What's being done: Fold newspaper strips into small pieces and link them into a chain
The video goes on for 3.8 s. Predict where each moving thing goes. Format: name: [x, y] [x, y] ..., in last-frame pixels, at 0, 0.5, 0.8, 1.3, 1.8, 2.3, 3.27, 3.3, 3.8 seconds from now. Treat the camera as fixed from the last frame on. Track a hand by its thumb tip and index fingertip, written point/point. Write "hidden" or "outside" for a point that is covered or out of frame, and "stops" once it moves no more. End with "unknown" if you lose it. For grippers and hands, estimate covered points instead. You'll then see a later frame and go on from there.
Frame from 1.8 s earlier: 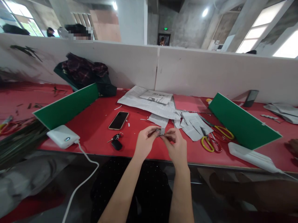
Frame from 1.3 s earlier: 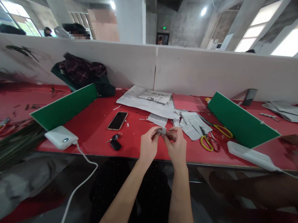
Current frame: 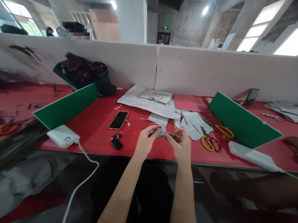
left hand: [161, 130]/[162, 126] [161, 129]/[161, 126] [161, 129]/[161, 125] [161, 131]/[162, 131] [161, 131]/[161, 133] [162, 132]/[163, 134] [163, 133]/[165, 134] stops
right hand: [168, 134]/[176, 134] [164, 135]/[172, 135] [163, 133]/[168, 134] [167, 134]/[165, 129] [165, 139]/[165, 129] [166, 138]/[166, 129] [167, 141]/[168, 131] stops

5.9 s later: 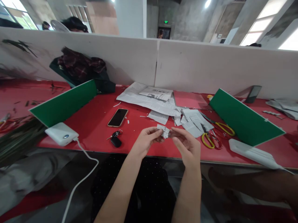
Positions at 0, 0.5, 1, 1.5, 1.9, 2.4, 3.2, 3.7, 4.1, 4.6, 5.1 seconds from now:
folded newspaper chain: [163, 131] [167, 133] [166, 132] [166, 131] [158, 126] [165, 128] [162, 131] [163, 132] [163, 130] [163, 130] [162, 128]
left hand: [163, 131]/[165, 132] [167, 133]/[170, 133] [167, 132]/[169, 130] [166, 130]/[167, 130] [156, 126]/[158, 126] [163, 129]/[166, 128] [168, 134]/[167, 129] [168, 134]/[168, 130] [167, 134]/[165, 129] [167, 133]/[166, 129] [165, 130]/[164, 129]
right hand: [173, 138]/[171, 128] [176, 134]/[175, 134] [173, 136]/[173, 135] [172, 132]/[172, 133] [167, 133]/[167, 129] [173, 131]/[171, 129] [173, 132]/[169, 130] [175, 132]/[169, 130] [175, 132]/[172, 129] [176, 132]/[174, 131] [172, 130]/[171, 127]

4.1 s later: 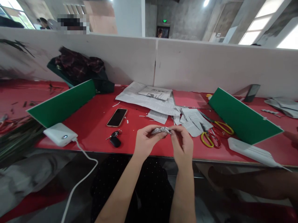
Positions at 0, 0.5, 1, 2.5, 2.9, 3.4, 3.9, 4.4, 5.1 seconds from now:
left hand: [166, 134]/[164, 128] [166, 133]/[165, 129] [164, 130]/[163, 128] [161, 132]/[163, 131] [160, 130]/[159, 124] [159, 130]/[158, 127] [156, 127]/[155, 125] [157, 126]/[158, 126] [158, 127]/[159, 126]
right hand: [174, 132]/[171, 129] [175, 131]/[173, 130] [171, 130]/[170, 126] [165, 132]/[163, 132] [164, 132]/[162, 128] [161, 135]/[165, 126] [162, 134]/[167, 126] [166, 131]/[165, 128] [168, 132]/[168, 130]

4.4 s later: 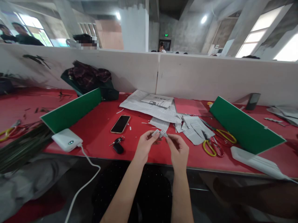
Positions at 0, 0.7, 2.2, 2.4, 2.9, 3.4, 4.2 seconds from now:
folded newspaper chain: [161, 134] [162, 134] [159, 134] [159, 134] [162, 135] [164, 141] [165, 143]
left hand: [159, 133]/[160, 133] [161, 134]/[161, 133] [159, 135]/[160, 133] [160, 136]/[160, 133] [164, 139]/[164, 135] [166, 144]/[168, 143] [168, 146]/[168, 143]
right hand: [168, 138]/[168, 135] [170, 139]/[170, 137] [167, 143]/[167, 141] [167, 144]/[168, 141] [169, 143]/[170, 142] [171, 142]/[170, 141] [183, 140]/[181, 138]

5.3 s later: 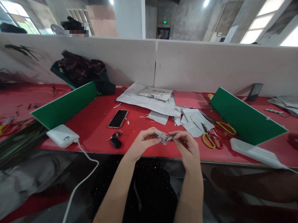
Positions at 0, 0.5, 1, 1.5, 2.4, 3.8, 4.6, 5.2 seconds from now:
right hand: [176, 139]/[176, 139] [174, 139]/[172, 139] [176, 141]/[177, 140] [175, 140]/[175, 138] [176, 139]/[174, 132] [172, 138]/[171, 134] [175, 138]/[174, 134] [173, 139]/[174, 137]

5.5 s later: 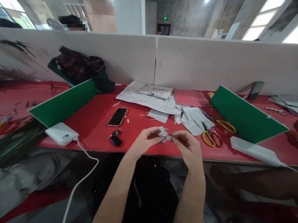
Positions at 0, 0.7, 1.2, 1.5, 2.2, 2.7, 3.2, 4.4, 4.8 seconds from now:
folded newspaper chain: [163, 133] [164, 133] [164, 135] [164, 135] [163, 136] [164, 137] [164, 138] [167, 143] [166, 138]
left hand: [165, 138]/[168, 133] [166, 138]/[168, 132] [167, 141]/[169, 133] [167, 141]/[169, 133] [166, 139]/[168, 138] [164, 138]/[168, 138] [165, 139]/[168, 140] [167, 143]/[173, 143] [166, 139]/[171, 139]
right hand: [173, 138]/[174, 135] [175, 138]/[174, 136] [174, 138]/[173, 137] [174, 139]/[173, 137] [171, 140]/[170, 137] [171, 140]/[171, 139] [170, 141]/[171, 139] [170, 145]/[176, 131] [172, 139]/[184, 122]

